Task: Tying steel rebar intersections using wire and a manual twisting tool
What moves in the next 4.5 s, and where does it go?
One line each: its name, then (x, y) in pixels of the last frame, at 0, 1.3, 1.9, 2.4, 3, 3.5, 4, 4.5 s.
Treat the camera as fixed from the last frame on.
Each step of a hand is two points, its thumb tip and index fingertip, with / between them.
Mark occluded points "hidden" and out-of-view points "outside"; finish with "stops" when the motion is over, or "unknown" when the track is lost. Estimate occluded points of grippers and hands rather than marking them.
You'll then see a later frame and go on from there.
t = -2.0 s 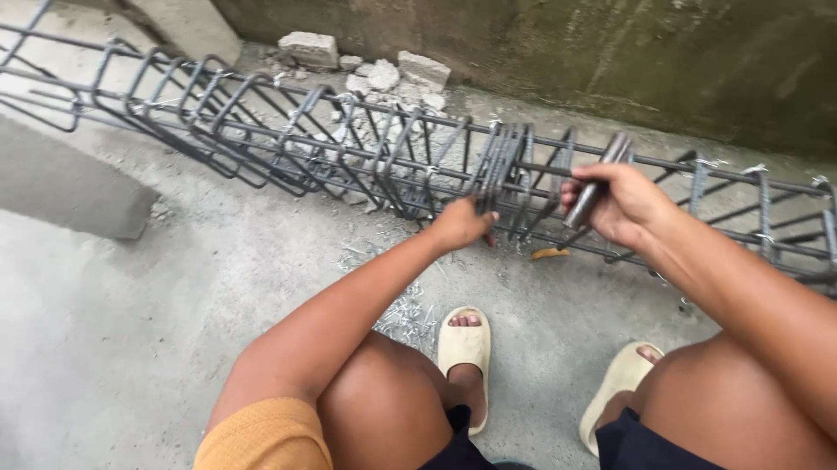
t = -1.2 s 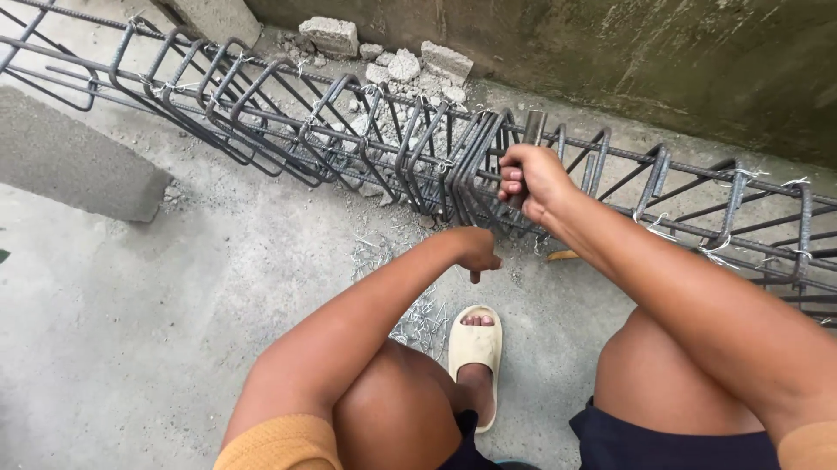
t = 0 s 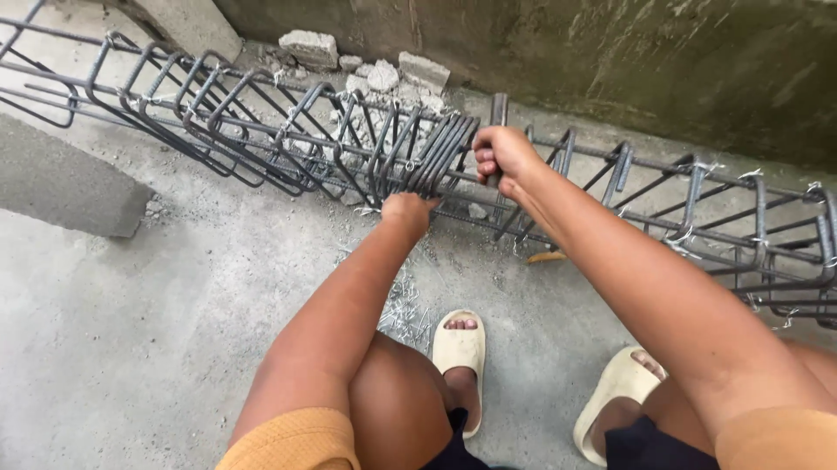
T-handle steel twisting tool: (496, 146) (457, 131) (426, 80) outside outside outside outside outside
bunch of steel stirrups: (438, 159) (434, 157) (409, 139) (435, 149) stops
rectangular steel stirrup: hidden (516, 187) (516, 187) (516, 187) (515, 181) (519, 158) stops
rectangular steel stirrup: hidden (555, 190) (555, 190) (555, 190) (555, 190) (555, 190) (573, 181) (574, 186)
left hand: (420, 208)/(438, 203) (427, 220)/(440, 206) (413, 216)/(421, 211) (488, 220)/(473, 223) (507, 166)/(485, 177) (505, 149)/(484, 152) (566, 171)/(534, 176) (579, 151)/(555, 150)
right hand: (476, 144)/(483, 139) (487, 128)/(482, 140) (449, 106)/(448, 106) outside outside outside outside outside

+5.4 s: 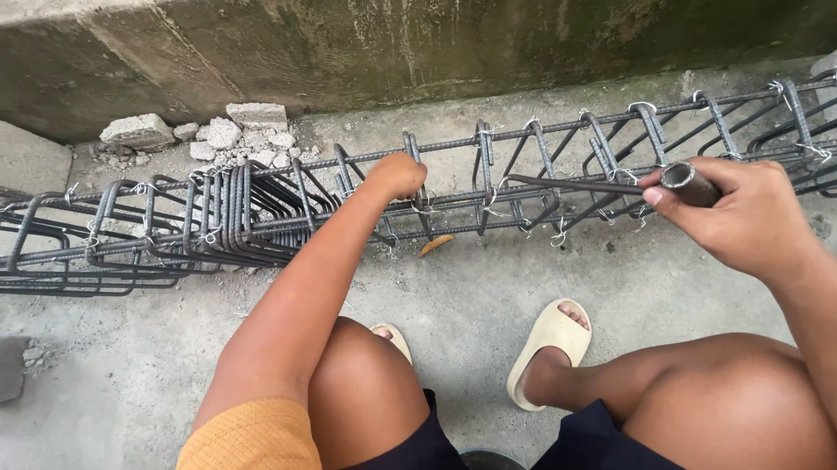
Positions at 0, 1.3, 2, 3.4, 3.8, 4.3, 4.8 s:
T-handle steel twisting tool: (615, 189) (477, 327) (460, 323) (468, 328) stops
short piece of tie wire: hidden (345, 222) (371, 216) (401, 238) (404, 249) (399, 264) (440, 237)
left hand: (419, 167)/(405, 191) (343, 199)/(366, 200) (351, 191)/(363, 189) (377, 236)/(379, 241) (390, 250)/(384, 257) (390, 262)/(378, 266) (413, 262)/(418, 266)
right hand: (654, 198)/(655, 183) (471, 323)/(477, 323) (458, 274)/(459, 262) (423, 250)/(419, 250) (416, 258)/(412, 258) (405, 272)/(404, 272) (454, 255)/(455, 253)

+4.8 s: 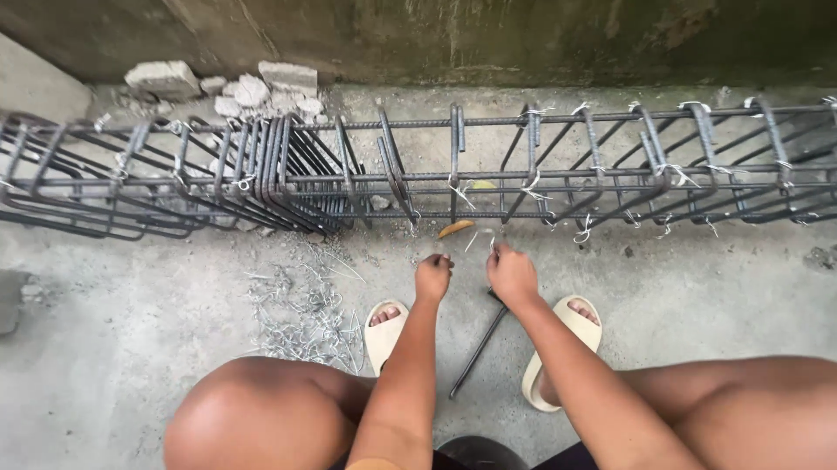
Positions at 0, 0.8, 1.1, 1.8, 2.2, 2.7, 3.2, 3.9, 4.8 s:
T-handle steel twisting tool: (487, 337) (487, 337) (487, 337) (487, 337) (487, 337) (487, 337) (487, 337) (503, 314) (504, 242)
short piece of tie wire: (481, 235) (440, 218) (442, 218) (450, 224) (451, 217) (453, 209) (449, 223) stops
left hand: (446, 258)/(449, 262) (433, 228)/(442, 232) (443, 229)/(454, 240) (453, 232)/(458, 244) (454, 225)/(455, 240) (454, 216)/(454, 229) (442, 225)/(455, 233) (448, 221)/(456, 229) (456, 236)/(460, 228)
right hand: (495, 255)/(494, 253) (461, 212)/(461, 214) (457, 216)/(463, 219) (460, 241)/(457, 225) (450, 236)/(449, 219) (451, 234)/(451, 221) (460, 250)/(455, 234) (514, 311)/(522, 296) (547, 271)/(526, 237)

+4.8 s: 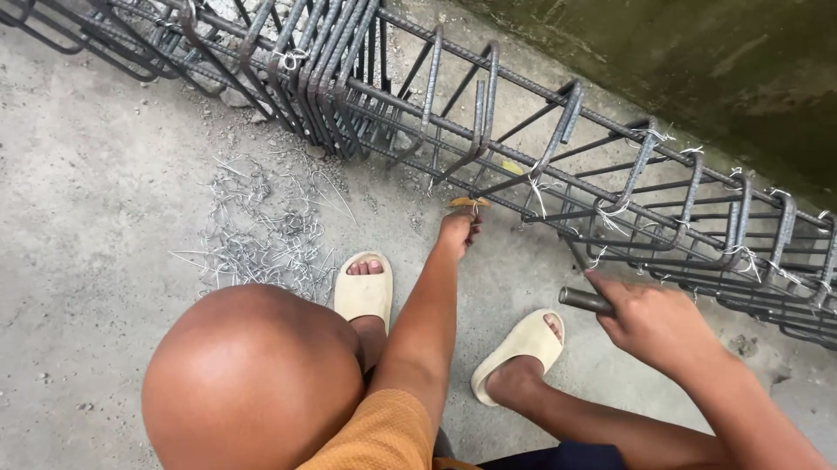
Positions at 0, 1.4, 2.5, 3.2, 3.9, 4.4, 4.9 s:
T-handle steel twisting tool: (582, 274) (496, 255) (513, 271) (510, 287) (489, 280) (482, 277) (534, 273)
short piece of tie wire: (473, 206) (473, 199) (484, 184) stops
left hand: (470, 217)/(478, 211) (478, 209)/(483, 208) (483, 212)/(497, 217) (497, 212)/(511, 228) (488, 214)/(489, 225) (494, 224)/(498, 231) (503, 213)/(508, 216)
right hand: (608, 318)/(598, 274) (530, 290)/(509, 266) (514, 289)/(520, 276) (511, 312)/(529, 314) (475, 328)/(479, 326) (499, 296)/(480, 309) (591, 294)/(568, 297)

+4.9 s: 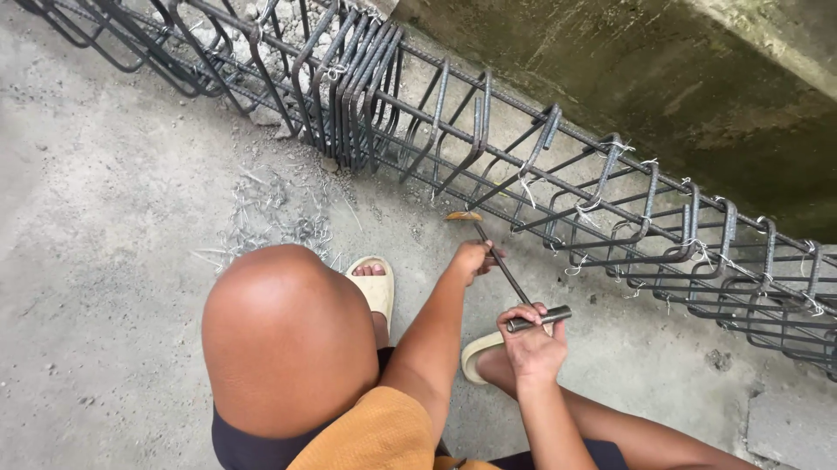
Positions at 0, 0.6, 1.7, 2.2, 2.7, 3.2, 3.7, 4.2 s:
T-handle steel twisting tool: (515, 285) (506, 291) (499, 268) (499, 264) (491, 252) (497, 258) (485, 272) (488, 269)
left hand: (488, 241)/(492, 244) (484, 251)/(485, 254) (487, 239)/(488, 240) (486, 238)/(488, 240) (478, 232)/(486, 234) (477, 225)/(483, 226) (468, 242)/(481, 239) (466, 237)/(478, 235)
right hand: (566, 310)/(546, 311) (537, 309)/(579, 299) (511, 296)/(508, 277) (514, 292)/(509, 276) (495, 282)/(501, 264) (490, 309)/(504, 259) (488, 321)/(490, 287) (494, 315)/(497, 303)

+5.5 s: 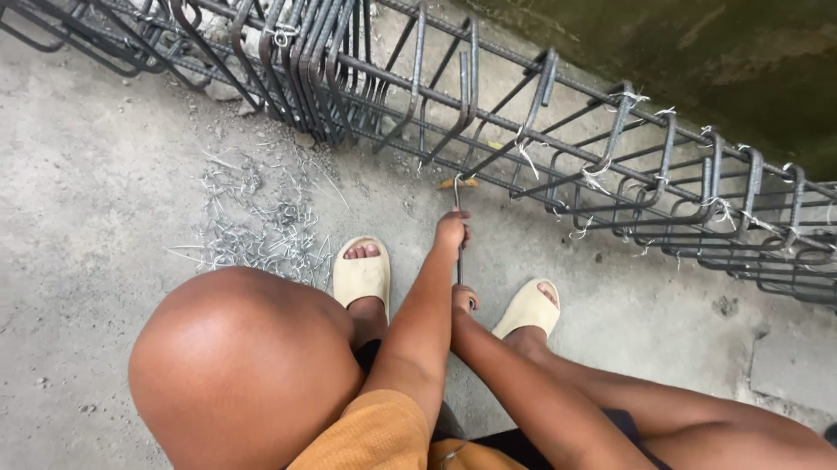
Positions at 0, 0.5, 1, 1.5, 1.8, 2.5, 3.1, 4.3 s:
T-handle steel twisting tool: (459, 255) (442, 263) (447, 248) (435, 254) (439, 251) (519, 214) (455, 275) (462, 299)
rectangular steel stirrup: (416, 72) (416, 72) (416, 72) (416, 72) (416, 72) (416, 72) (416, 72) (425, 142)
left hand: (454, 207)/(468, 216) (455, 222)/(450, 222) (454, 214)/(451, 217) (456, 209)/(449, 209) (459, 204)/(446, 207) (476, 168)/(478, 180) (519, 158)/(502, 175) (532, 111)/(510, 96)
right hand: (474, 301)/(466, 275) (506, 319)/(507, 303) (423, 303)/(432, 301) (416, 298)/(420, 306) (425, 305)/(415, 291) (556, 205)/(526, 197) (458, 322)/(448, 311) (477, 342)/(475, 342)

